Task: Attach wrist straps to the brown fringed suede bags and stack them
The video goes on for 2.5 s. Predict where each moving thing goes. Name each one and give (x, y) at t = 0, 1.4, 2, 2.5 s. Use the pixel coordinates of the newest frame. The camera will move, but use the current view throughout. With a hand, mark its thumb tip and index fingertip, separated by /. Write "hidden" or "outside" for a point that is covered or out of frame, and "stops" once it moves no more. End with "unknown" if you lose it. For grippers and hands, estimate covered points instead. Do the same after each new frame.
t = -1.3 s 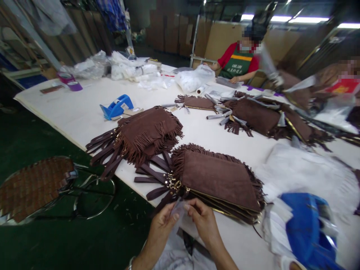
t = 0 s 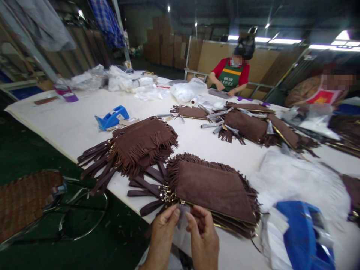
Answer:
right hand: (191, 215)/(193, 209) (191, 213)/(185, 220) (191, 210)/(188, 211) (188, 213)/(184, 208)

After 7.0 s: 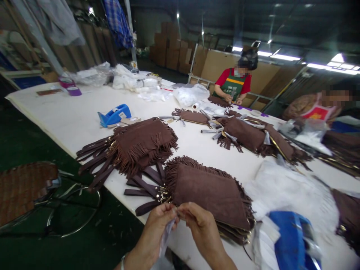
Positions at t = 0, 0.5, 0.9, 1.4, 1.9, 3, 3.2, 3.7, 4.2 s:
right hand: (185, 213)/(180, 218) (182, 211)/(176, 213) (184, 211)/(177, 212) (187, 211)/(181, 202) (189, 212)/(181, 203) (188, 214)/(183, 210) (187, 214)/(183, 211) (186, 217)/(184, 215) (186, 219)/(182, 217)

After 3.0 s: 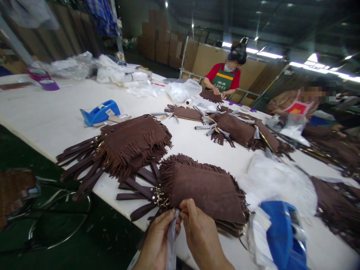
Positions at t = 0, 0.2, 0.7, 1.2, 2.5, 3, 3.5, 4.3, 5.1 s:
clear plastic sleeve on brown zipper tassel: (172, 235) (171, 236) (171, 238) (170, 241) (173, 241) (175, 239) (173, 241) stops
left hand: (177, 212)/(177, 211) (176, 214)/(175, 212) (176, 216)/(173, 214) (176, 220)/(177, 216) (174, 217)/(170, 219) (175, 218)/(172, 215) (175, 218)/(174, 218) (182, 224)/(185, 220) (178, 220)/(182, 224)
right hand: (186, 216)/(182, 212) (186, 216)/(181, 213) (185, 219)/(183, 217) (184, 221)/(181, 219) (175, 225)/(172, 217) (178, 227)/(173, 217) (178, 227)/(174, 217) (175, 224)/(174, 218) unknown

